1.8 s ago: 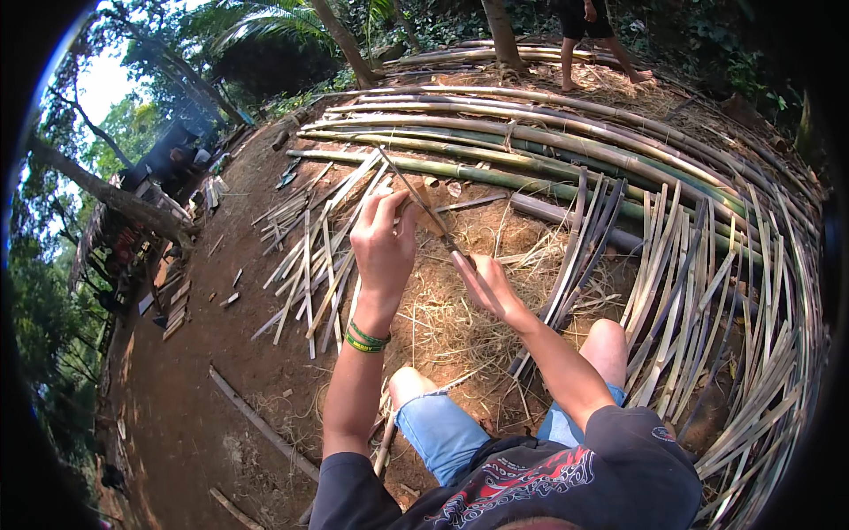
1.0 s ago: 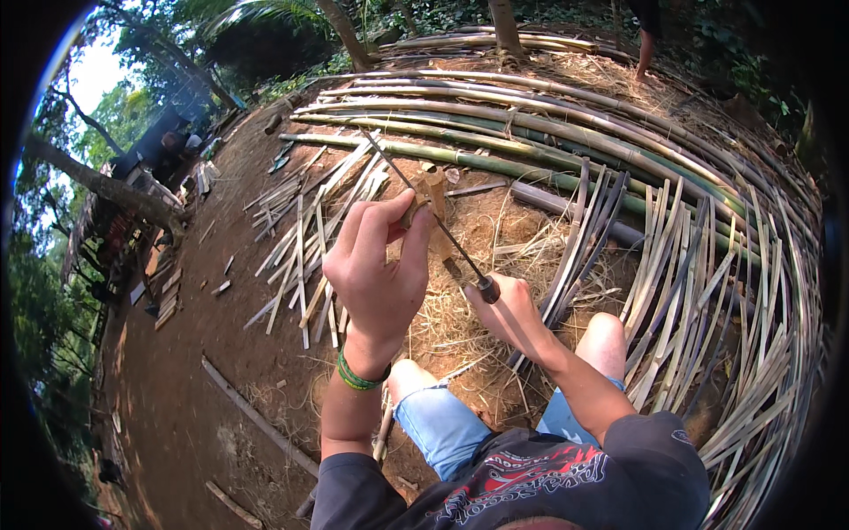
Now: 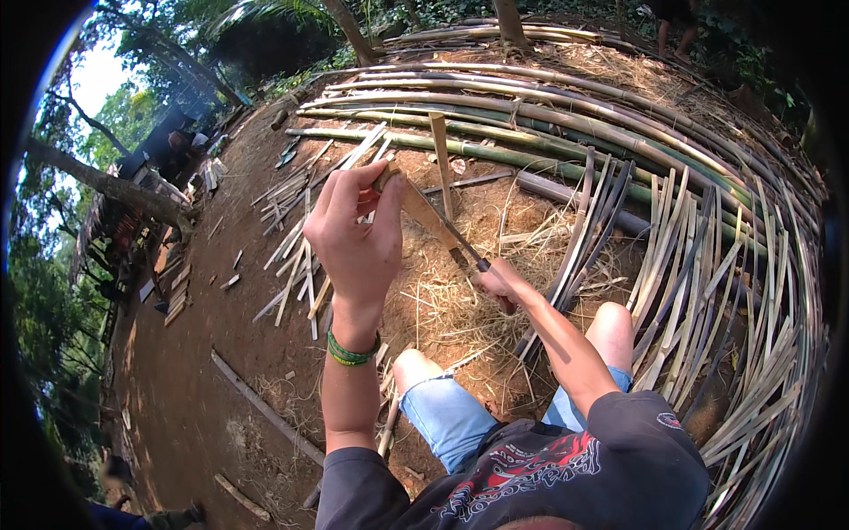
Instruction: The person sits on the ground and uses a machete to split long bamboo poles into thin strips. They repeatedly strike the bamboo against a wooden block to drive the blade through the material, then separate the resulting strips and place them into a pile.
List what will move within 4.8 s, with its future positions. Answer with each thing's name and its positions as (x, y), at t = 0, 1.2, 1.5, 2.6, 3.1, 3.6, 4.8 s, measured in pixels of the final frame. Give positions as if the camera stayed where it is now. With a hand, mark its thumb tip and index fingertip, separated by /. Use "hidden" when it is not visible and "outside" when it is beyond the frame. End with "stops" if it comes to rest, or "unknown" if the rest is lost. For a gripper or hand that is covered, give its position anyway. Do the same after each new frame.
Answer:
machete: (451, 232) (461, 300) (457, 282) (375, 215) (410, 249) (346, 272) (304, 287)
wide flat bamboo strip: (426, 215) (367, 196) (351, 207) (352, 216) (392, 284) (412, 293) (417, 288)
narrow bamboo strip: (442, 166) (391, 165) (449, 218) stops
left hand: (402, 177)/(389, 165) (303, 134)/(288, 124) (275, 140)/(259, 133) (291, 169)/(273, 160) (364, 312)/(345, 304) (387, 337)/(370, 333) (386, 338)/(369, 333)
right hand: (479, 277)/(485, 284) (473, 316)/(478, 320) (461, 310)/(468, 313) (422, 289)/(420, 323) (459, 317)/(461, 345) (450, 369)/(441, 374) (452, 383)/(446, 364)

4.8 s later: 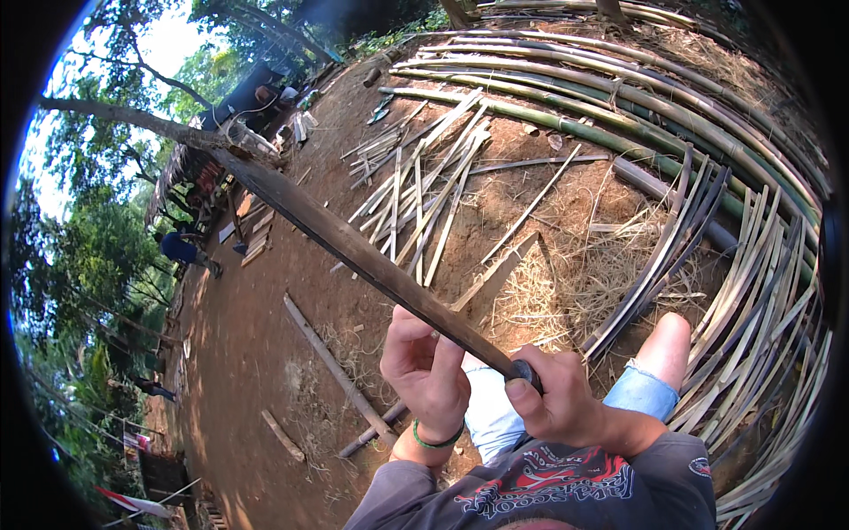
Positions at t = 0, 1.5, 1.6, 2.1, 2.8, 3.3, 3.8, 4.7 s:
machete: (371, 265) (388, 219) (388, 220) (380, 261) (454, 261) (457, 286) (449, 299) (513, 266)
wide flat bamboo strip: (488, 284) (504, 278) (505, 277) (505, 278) (485, 289) (465, 291) (464, 287) (440, 276)
left hand: (447, 330)/(431, 323) (469, 328)/(457, 320) (469, 330)/(459, 321) (455, 337)/(449, 336) (433, 357)/(424, 348) (403, 352)/(395, 340) (394, 344)/(388, 333) (350, 337)/(344, 322)
right hand: (503, 388)/(503, 363) (527, 387)/(523, 375) (527, 383)/(522, 373) (510, 369)/(515, 365) (517, 346)/(524, 357) (517, 364)/(528, 374) (527, 346)/(536, 355) (544, 300)/(557, 322)

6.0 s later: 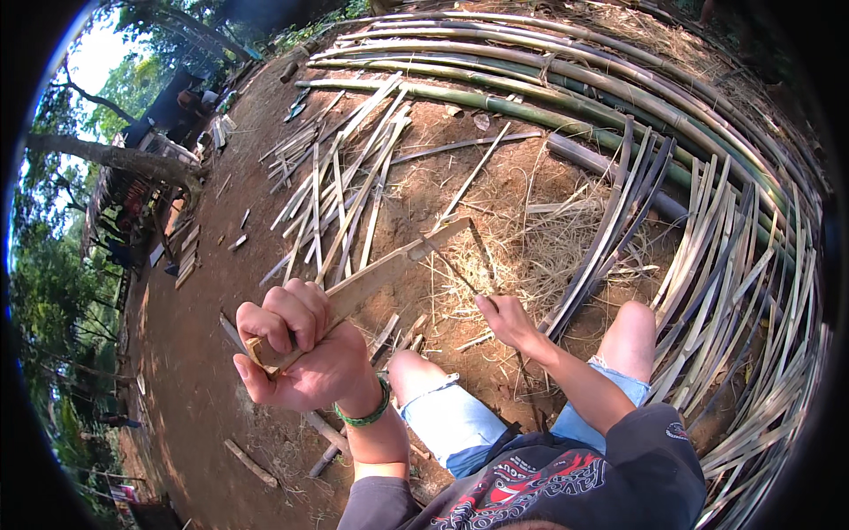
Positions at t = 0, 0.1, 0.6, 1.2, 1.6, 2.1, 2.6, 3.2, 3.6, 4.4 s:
machete: (455, 272) (412, 273) (466, 269) (496, 292) (403, 265) (438, 264) (482, 285) (483, 283) (503, 287) (456, 283)
wide flat bamboo strip: (369, 282) (366, 282) (362, 275) (331, 278) (340, 267) (344, 274) (355, 277) (399, 299) (406, 274) (374, 284)
left hand: (228, 364)/(281, 346) (233, 367)/(284, 348) (221, 361)/(266, 348) (128, 302)/(173, 311) (135, 283)/(190, 285) (133, 303)/(187, 301) (143, 308)/(199, 320) (175, 392)/(248, 402) (162, 342)/(220, 359) (161, 335)/(206, 350)
right hand: (479, 301)/(496, 325) (473, 310)/(491, 329) (489, 285)/(498, 309) (509, 304)/(519, 329) (463, 312)/(476, 330) (473, 309)/(482, 334) (489, 302)/(498, 328) (495, 319)/(504, 347) (509, 304)/(513, 326) (470, 312)/(481, 337)

